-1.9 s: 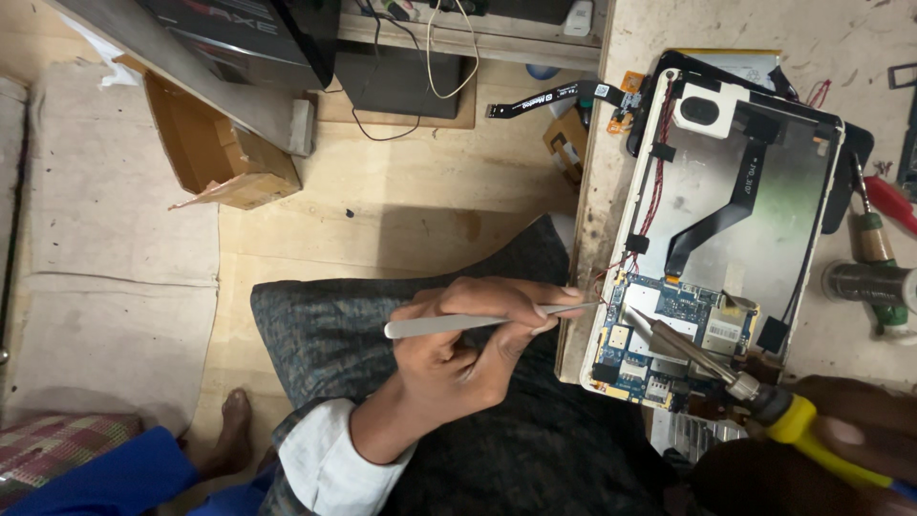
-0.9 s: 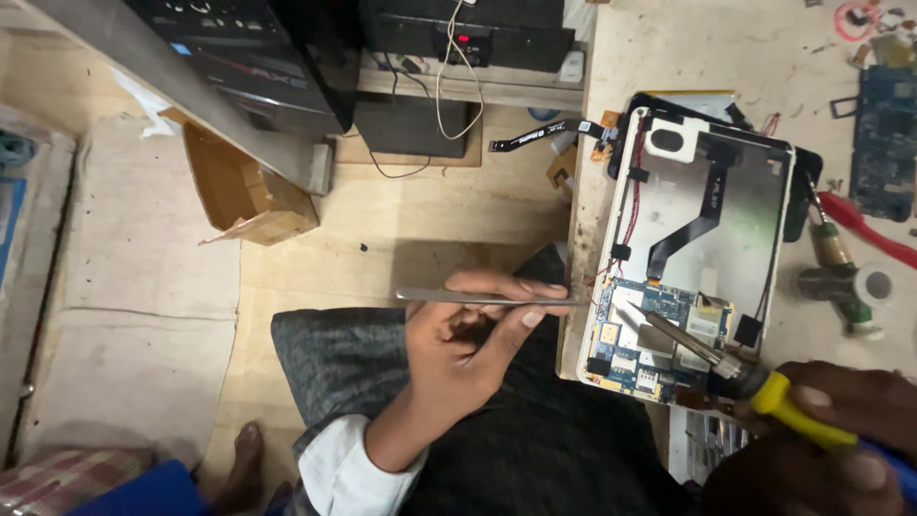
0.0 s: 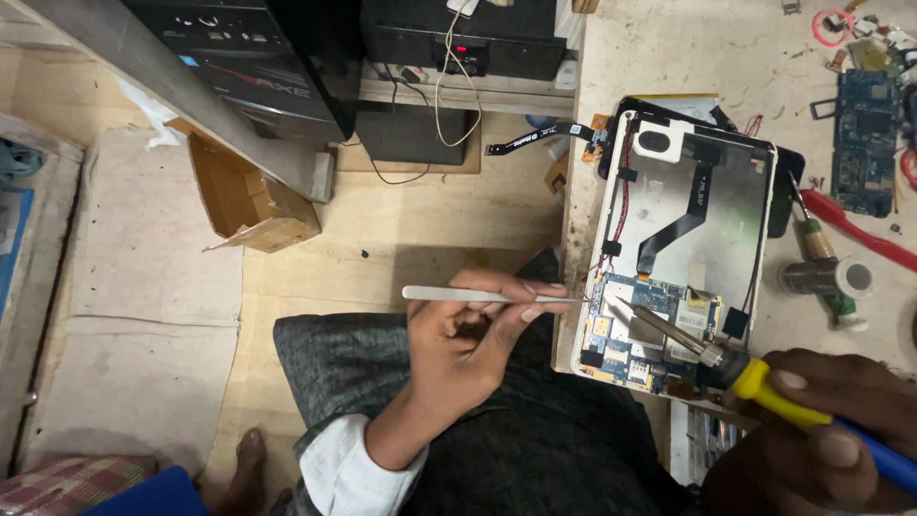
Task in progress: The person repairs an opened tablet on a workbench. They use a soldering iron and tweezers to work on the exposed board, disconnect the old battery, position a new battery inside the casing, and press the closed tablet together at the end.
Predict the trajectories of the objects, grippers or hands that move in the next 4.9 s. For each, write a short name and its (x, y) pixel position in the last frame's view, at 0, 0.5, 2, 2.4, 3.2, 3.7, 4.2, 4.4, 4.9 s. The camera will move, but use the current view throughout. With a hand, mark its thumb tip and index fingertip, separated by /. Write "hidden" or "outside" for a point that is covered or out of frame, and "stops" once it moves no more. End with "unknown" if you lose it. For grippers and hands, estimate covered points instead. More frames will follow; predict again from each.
yellow and blue soldering iron: (749, 378) (733, 382) (717, 373) (717, 375) (707, 375) (722, 380) (710, 372) stops
right hand: (835, 405)/(803, 361) (820, 415)/(804, 385) (782, 413)/(763, 368) (775, 420)/(765, 371) (760, 423)/(747, 375) (765, 397)/(744, 374) (783, 422)/(753, 381) (773, 413)/(741, 373) (771, 427)/(742, 378)

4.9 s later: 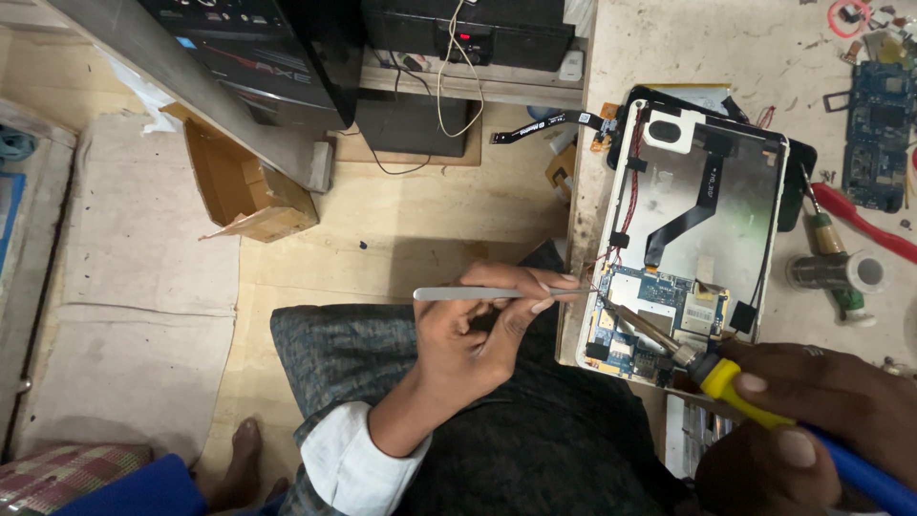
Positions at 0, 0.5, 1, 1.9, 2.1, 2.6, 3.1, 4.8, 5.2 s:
metal tweezers: (503, 292) (504, 294) (504, 295) (505, 296) (504, 295) (504, 295) (462, 293) (396, 355) (410, 352)
yellow and blue soldering iron: (721, 378) (722, 378) (724, 377) (734, 382) (733, 383) (742, 386) (815, 385) hidden outside
left hand: (542, 299)/(542, 291) (542, 301)/(543, 292) (541, 299)/(542, 291) (543, 300)/(544, 291) (541, 301)/(542, 292) (544, 302)/(544, 291) (486, 304)/(491, 280) (370, 415)/(401, 367) (387, 416)/(413, 374)
right hand: (783, 433)/(754, 383) (793, 425)/(760, 380) (760, 372)/(748, 386) (780, 376)/(770, 403) (806, 406)/(772, 380) (785, 385)/(759, 372) (813, 389)/(778, 373) unknown

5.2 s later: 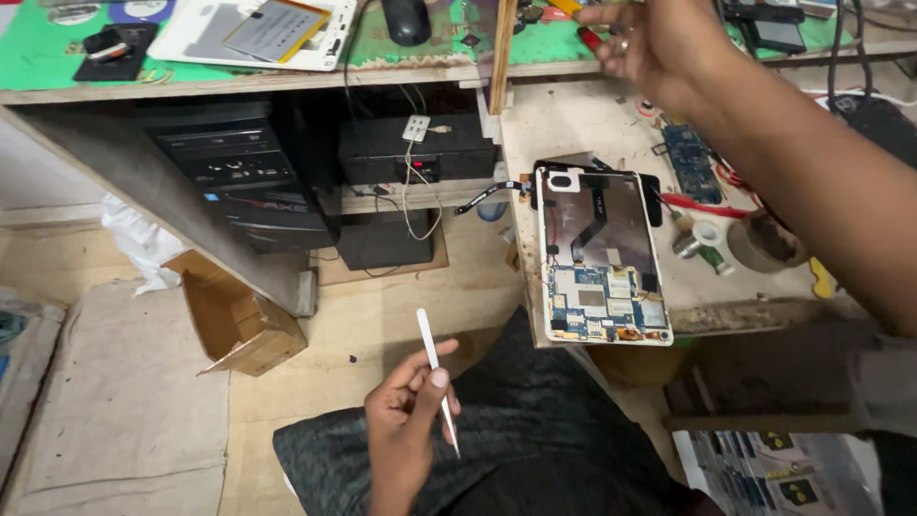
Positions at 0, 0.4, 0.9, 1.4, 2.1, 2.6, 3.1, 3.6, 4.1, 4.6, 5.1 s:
metal tweezers: (437, 378) (513, 373) hidden hidden (673, 166) (673, 166) (673, 166) hidden hidden hidden hidden
opened white tablet with blue circuit board: (600, 255) (600, 255) (600, 255) (600, 255) (607, 246) (612, 246) (611, 247) (629, 237) (513, 402) (405, 468) (255, 453)
left hand: (442, 373)/(452, 346) (541, 376)/(550, 372) (626, 391)/(625, 362) outside (555, 328)/(548, 327) (585, 314)/(570, 319) (613, 297)/(592, 303) (585, 317)/(565, 309) (369, 481)/(373, 457) outside/(237, 489) outside/(132, 509)
right hand: outside (599, 413)/(592, 354) (747, 298)/(739, 273) (661, 176)/(658, 160) (695, 296)/(714, 267) (667, 292)/(686, 247) (685, 292)/(737, 227) (686, 318)/(779, 235) (605, 336)/(563, 269) (420, 411)/(394, 405) (243, 447)/(224, 421)

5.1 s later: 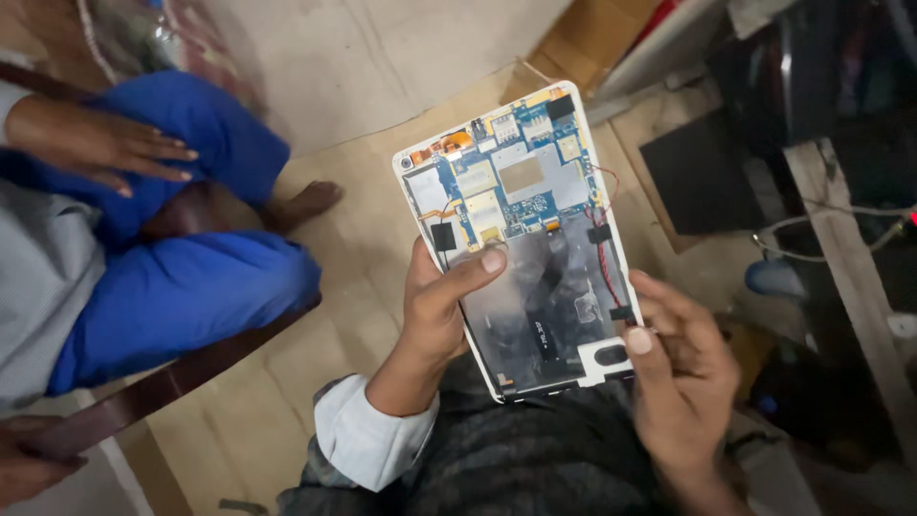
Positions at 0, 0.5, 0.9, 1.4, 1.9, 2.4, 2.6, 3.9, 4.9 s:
opened white tablet with blue circuit board: (523, 247) (455, 221) (453, 245) (476, 296) (500, 320) (510, 348) (514, 356) stops
left hand: (495, 261)/(501, 207) (380, 226)/(397, 183) (387, 296)/(404, 235) (437, 445)/(455, 367) (486, 492)/(508, 424) outside/(518, 450) (492, 513)/(512, 441) outside/(510, 460) outside/(499, 472)
right hand: (633, 330)/(643, 279) (520, 218)/(527, 193) (537, 274)/(547, 247) (595, 384)/(606, 356) (639, 448)/(651, 413) (645, 507)/(675, 506) outside outside (643, 471)/(649, 455)

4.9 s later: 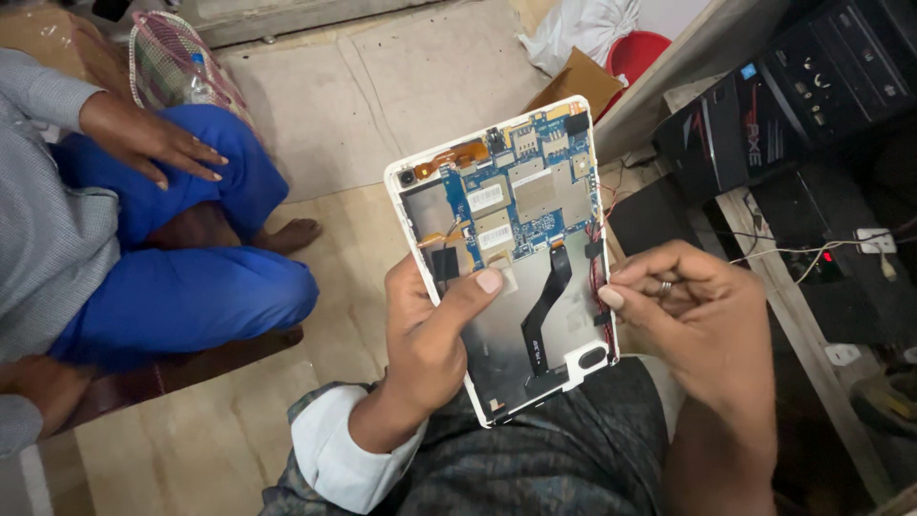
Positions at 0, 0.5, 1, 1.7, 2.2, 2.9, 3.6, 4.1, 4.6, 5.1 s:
opened white tablet with blue circuit board: (509, 258) (506, 257) (503, 264) (504, 265) (498, 260) (497, 266) (492, 269) (502, 272) (494, 257) (482, 252)
left hand: (486, 277)/(503, 242) (488, 276)/(504, 241) (479, 281)/(499, 240) (482, 280)/(502, 239) (481, 274)/(498, 228) (472, 272)/(492, 229) (459, 263)/(485, 230) (463, 264)/(488, 231) (456, 253)/(480, 221) (448, 263)/(474, 228)
right hand: (613, 294)/(617, 278) (603, 286)/(610, 279) (596, 292)/(608, 287) (595, 287)/(602, 280) (587, 278)/(604, 273) (583, 300)/(604, 293) (581, 326)/(594, 302) (618, 261)/(617, 219) (629, 282)/(638, 251) (591, 303)/(602, 285)

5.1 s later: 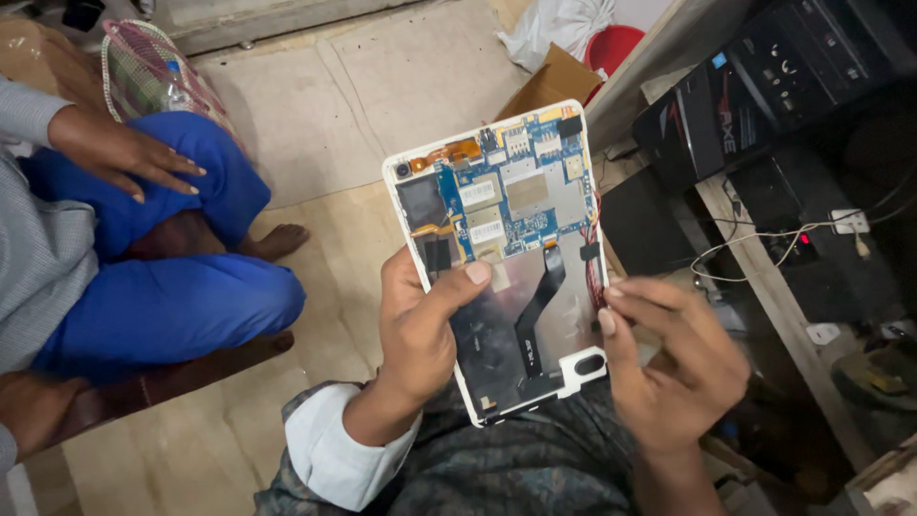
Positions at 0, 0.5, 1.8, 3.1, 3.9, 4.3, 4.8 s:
opened white tablet with blue circuit board: (506, 259) (514, 263) (509, 251) (519, 263) (514, 269) (515, 268) (520, 278)
left hand: (475, 272)/(496, 237) (479, 265)/(497, 233) (490, 292)/(498, 263) (505, 292)/(516, 257) (490, 292)/(503, 257) stops
right hand: (610, 302)/(621, 285) (643, 310)/(649, 282) (613, 336)/(622, 319) (610, 345)/(626, 340) (617, 357)/(627, 341) (607, 352)/(626, 337) (612, 361)/(627, 344)

